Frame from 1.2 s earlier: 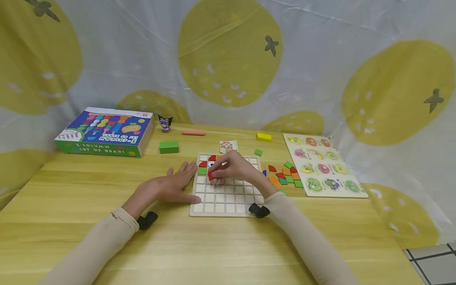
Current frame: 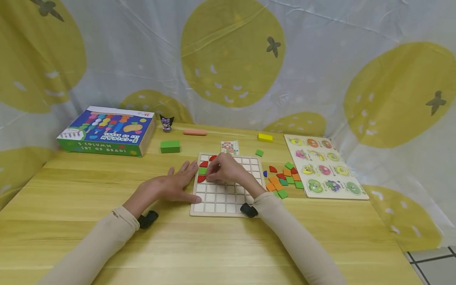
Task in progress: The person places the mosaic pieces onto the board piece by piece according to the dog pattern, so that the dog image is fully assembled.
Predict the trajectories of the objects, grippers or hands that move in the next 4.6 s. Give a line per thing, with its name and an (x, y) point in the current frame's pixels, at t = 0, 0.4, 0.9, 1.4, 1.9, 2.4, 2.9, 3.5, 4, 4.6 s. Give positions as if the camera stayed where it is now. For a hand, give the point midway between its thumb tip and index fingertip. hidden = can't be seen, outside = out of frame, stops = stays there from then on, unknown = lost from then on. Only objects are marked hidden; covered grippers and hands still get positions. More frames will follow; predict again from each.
red quarter-circle mosaic piece: (281, 176) (281, 176) (281, 176) (281, 176) (280, 175) (282, 175) (279, 172) (229, 175) (215, 177) (213, 179)
right hand: (202, 179) (224, 176) (267, 169) (268, 172) (278, 176) (280, 177) (274, 172) (225, 175) (211, 174) (210, 177)

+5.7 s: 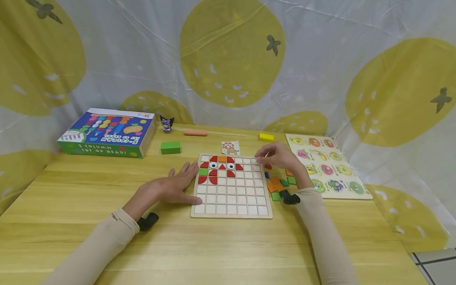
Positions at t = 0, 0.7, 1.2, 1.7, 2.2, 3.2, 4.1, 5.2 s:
red quarter-circle mosaic piece: (268, 166) (267, 165) (268, 166) (267, 168) (252, 174) (237, 179) (231, 181) hidden
right hand: (252, 160) (262, 164) (264, 166) (262, 165) (247, 171) (234, 176) (229, 178) (216, 183)

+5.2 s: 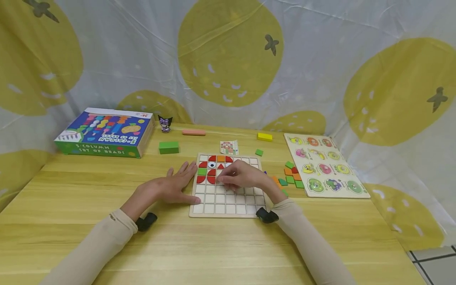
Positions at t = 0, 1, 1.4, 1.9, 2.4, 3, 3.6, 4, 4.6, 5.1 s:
green square mosaic piece: (259, 152) (259, 152) (260, 154) (264, 160) (259, 159) (239, 173) stops
right hand: (215, 183) (258, 153) (257, 155) (261, 162) (256, 159) (235, 171) (226, 180) (238, 171) (290, 169) (286, 173)

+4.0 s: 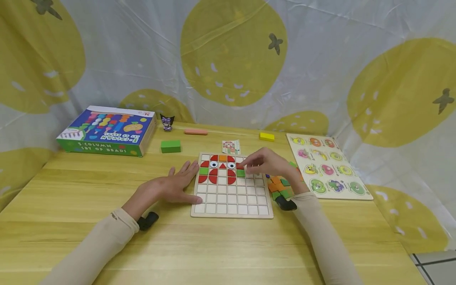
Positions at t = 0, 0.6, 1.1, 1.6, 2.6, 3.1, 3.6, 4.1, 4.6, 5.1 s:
red quarter-circle mosaic piece: (297, 170) (297, 170) (291, 171) (284, 162) (252, 175) (249, 178) (242, 181) stops
right hand: (240, 171) (292, 170) (289, 173) (279, 167) (246, 173) (244, 179) (238, 180) stops

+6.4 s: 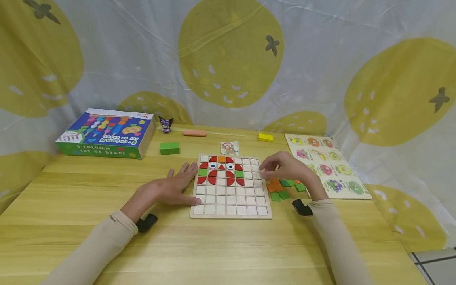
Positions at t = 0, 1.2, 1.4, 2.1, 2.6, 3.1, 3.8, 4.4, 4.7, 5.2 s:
orange square mosaic piece: hidden (280, 165) (277, 160) (277, 160) (277, 160) (277, 160) (277, 163) (254, 167) (228, 177) (222, 181)
bunch of orange, green and blue mosaic pieces: (283, 186) (278, 169) stops
right hand: (257, 177) (280, 176) (278, 169) (285, 164) (285, 165) (282, 162) (275, 165) (250, 166) (225, 175) (218, 179)

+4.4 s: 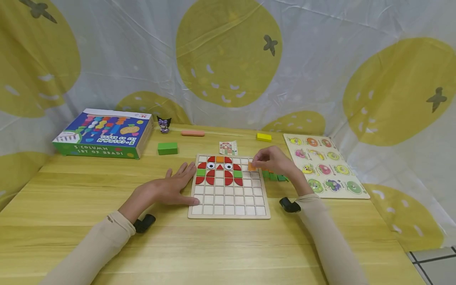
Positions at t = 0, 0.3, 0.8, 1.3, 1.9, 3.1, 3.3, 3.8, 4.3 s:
orange square mosaic piece: (252, 167) (226, 177) (220, 181) stops
right hand: (248, 166) (223, 175) (216, 179) (217, 180) (220, 174) (281, 165) stops

